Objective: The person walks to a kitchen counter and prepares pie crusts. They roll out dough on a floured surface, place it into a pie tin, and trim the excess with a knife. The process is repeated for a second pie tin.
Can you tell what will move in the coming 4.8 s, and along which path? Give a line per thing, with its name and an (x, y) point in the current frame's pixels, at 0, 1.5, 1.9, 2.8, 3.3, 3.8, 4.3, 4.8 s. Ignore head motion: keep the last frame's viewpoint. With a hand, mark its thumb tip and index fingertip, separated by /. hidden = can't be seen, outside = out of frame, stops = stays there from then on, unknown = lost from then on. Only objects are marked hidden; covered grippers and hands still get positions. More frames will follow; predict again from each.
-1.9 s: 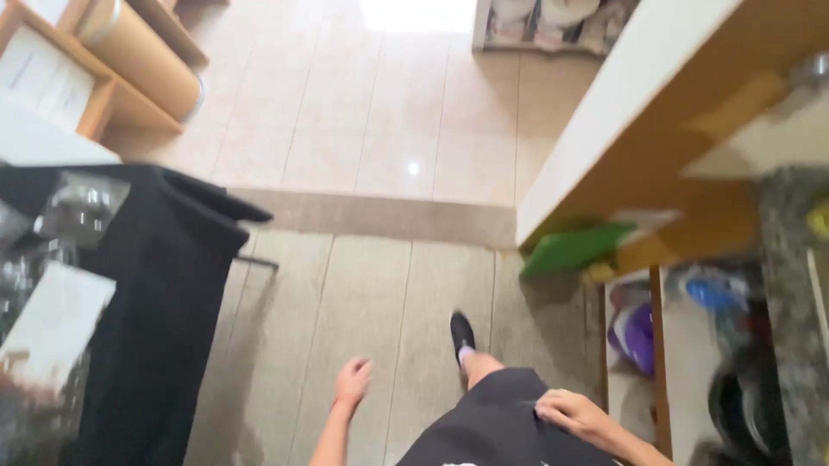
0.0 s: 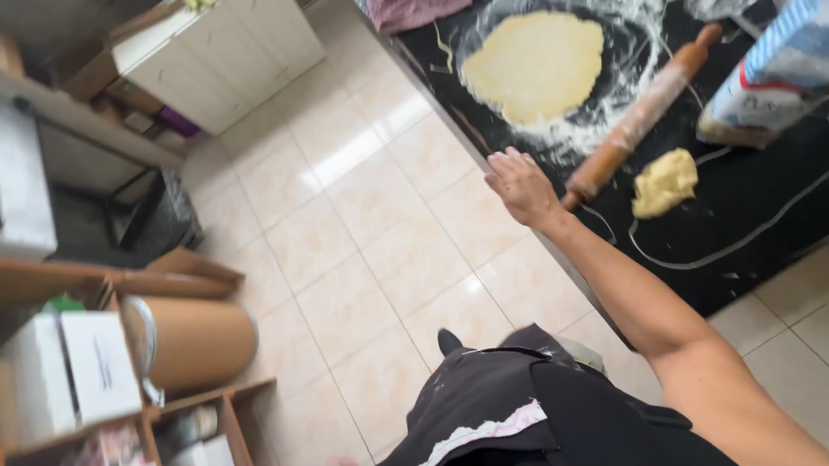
left hand: (313, 438)/(328, 437) outside outside outside (470, 1)/outside (553, 41)/(572, 14) (556, 27)/(566, 21) (545, 34)/(551, 37)
right hand: (481, 173)/(483, 156) (524, 10)/(566, 7) outside/(581, 18) (550, 50)/(577, 69) (531, 61)/(558, 83) (551, 58)/(580, 71) (565, 64)/(588, 72) (555, 63)/(567, 72)

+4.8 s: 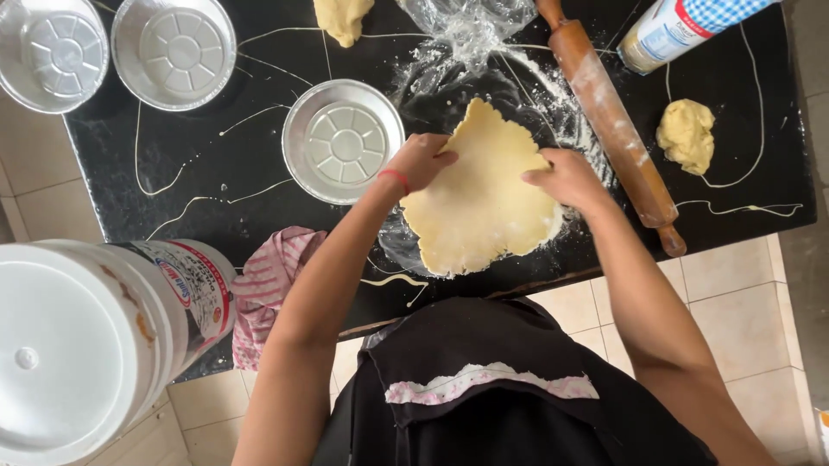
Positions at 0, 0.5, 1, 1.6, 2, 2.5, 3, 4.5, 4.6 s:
rolled-out dough sheet: (482, 189) (439, 173) (346, 140) (356, 147) (391, 180) (406, 183) (414, 188) (423, 178) (427, 181)
left hand: (454, 162)/(449, 153) (396, 173)/(396, 159) (278, 128)/(276, 117) (323, 177)/(290, 157) (368, 220)/(337, 208) (345, 172)/(325, 172) (387, 167)/(375, 143) (382, 162)/(367, 124) (379, 176)/(351, 140)
right hand: (526, 181)/(533, 169) (492, 175)/(494, 179) (379, 101)/(386, 91) (352, 143)/(354, 108) (372, 211)/(358, 164) (379, 213)/(374, 173) (413, 183)/(407, 158) (397, 213)/(399, 165) (386, 219)/(393, 157)

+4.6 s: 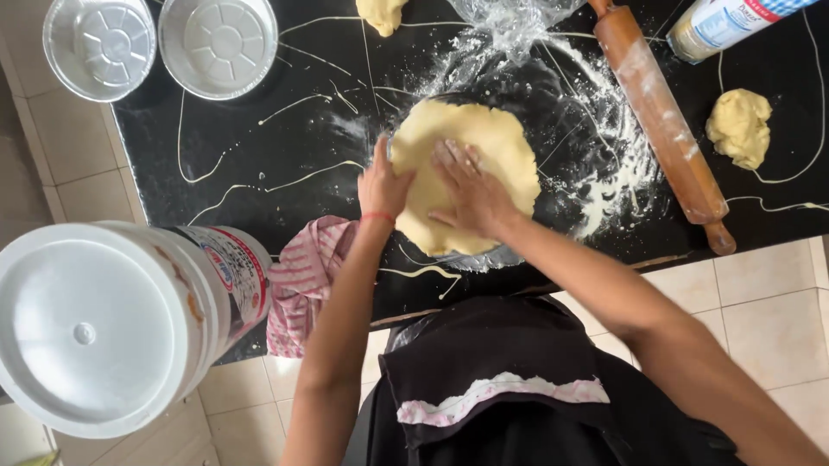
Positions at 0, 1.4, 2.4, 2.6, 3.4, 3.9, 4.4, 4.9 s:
rolled-out dough sheet: (464, 176) (461, 182) (465, 187) (461, 187) (462, 191) (459, 189) (461, 186) (447, 192)
small kitchen knife: hidden hidden outside outside (440, 188) (420, 183) (412, 189) (429, 165)
left hand: (415, 171)/(388, 133) (491, 198)/(476, 148) (500, 200)/(497, 158) (503, 202)/(491, 152) (413, 166)/(402, 163) (400, 168)/(396, 170) (385, 173)/(382, 172) (478, 210)/(475, 172)
right hand: (425, 212)/(433, 150) (529, 167)/(524, 140) outside outside (456, 206)/(445, 188) (426, 199)/(413, 189) (414, 199)/(408, 206) (460, 169)/(441, 166)

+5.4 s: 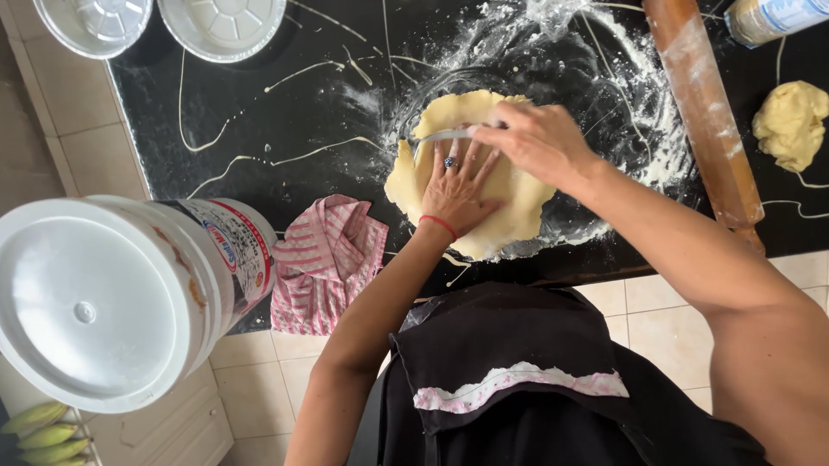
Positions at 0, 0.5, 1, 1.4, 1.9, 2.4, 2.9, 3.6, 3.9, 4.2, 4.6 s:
small kitchen knife: (461, 133) (461, 118) (491, 122) (497, 118) (514, 112) (521, 115) (530, 117) (539, 128) (539, 126) (535, 134) (536, 134)
right hand: (491, 135)/(472, 139) (485, 121)/(469, 115) (512, 133)/(500, 124) (519, 127)/(506, 122) (538, 121)/(524, 114) (541, 129)/(529, 119) (552, 131)/(539, 121) (555, 148)/(543, 135) (554, 152)/(541, 138) (553, 156)/(540, 144) (551, 158)/(541, 148)

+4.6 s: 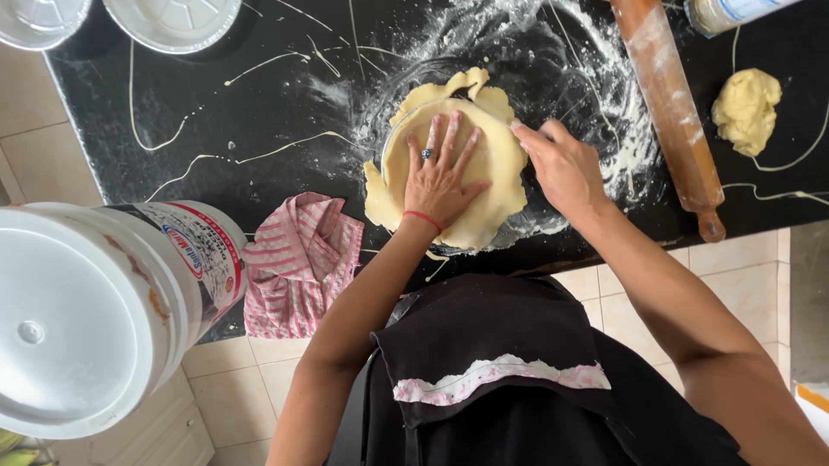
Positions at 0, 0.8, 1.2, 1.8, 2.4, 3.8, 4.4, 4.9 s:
rolled-out dough sheet: (451, 170) (450, 175) (454, 181) (451, 180) (438, 177) (434, 182) stops
round foil pie tin: (450, 169) (448, 174) (452, 178) (448, 177) (436, 174) (432, 181) stops
small kitchen knife: (509, 124) (504, 128) (504, 134) (498, 132) (483, 125) (481, 130) (487, 132) (489, 135)
right hand: (525, 148)/(514, 138) (525, 149)/(509, 138) (522, 155)/(511, 142) (511, 153)/(502, 137) (501, 149)/(489, 138) (498, 149)/(485, 140) (508, 150)/(495, 143) (508, 156)/(495, 147)

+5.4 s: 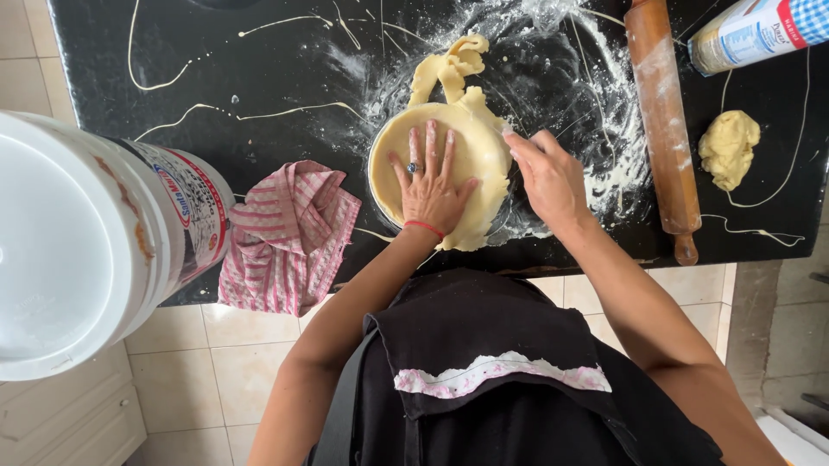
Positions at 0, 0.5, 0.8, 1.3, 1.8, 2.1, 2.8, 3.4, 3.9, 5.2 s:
small kitchen knife: (503, 132) (496, 126) (496, 129) (496, 131) (493, 136) (502, 142) (497, 151) (504, 158) (499, 152) (502, 162)
left hand: (475, 182)/(451, 133) (476, 191)/(465, 138) (479, 189)/(463, 136) (479, 184)/(457, 135) (478, 181)/(452, 133) (471, 194)/(459, 143) (473, 187)/(462, 142) (471, 187)/(464, 144) (470, 193)/(457, 145) (473, 199)/(461, 152)
right hand: (516, 154)/(506, 142) (514, 143)/(501, 138) (510, 151)/(500, 143) (510, 153)/(496, 145) (505, 159)/(493, 148) (515, 164)/(503, 149) (513, 176)/(503, 160) (517, 183)/(507, 166) (510, 179)/(502, 160) (513, 186)/(501, 169)

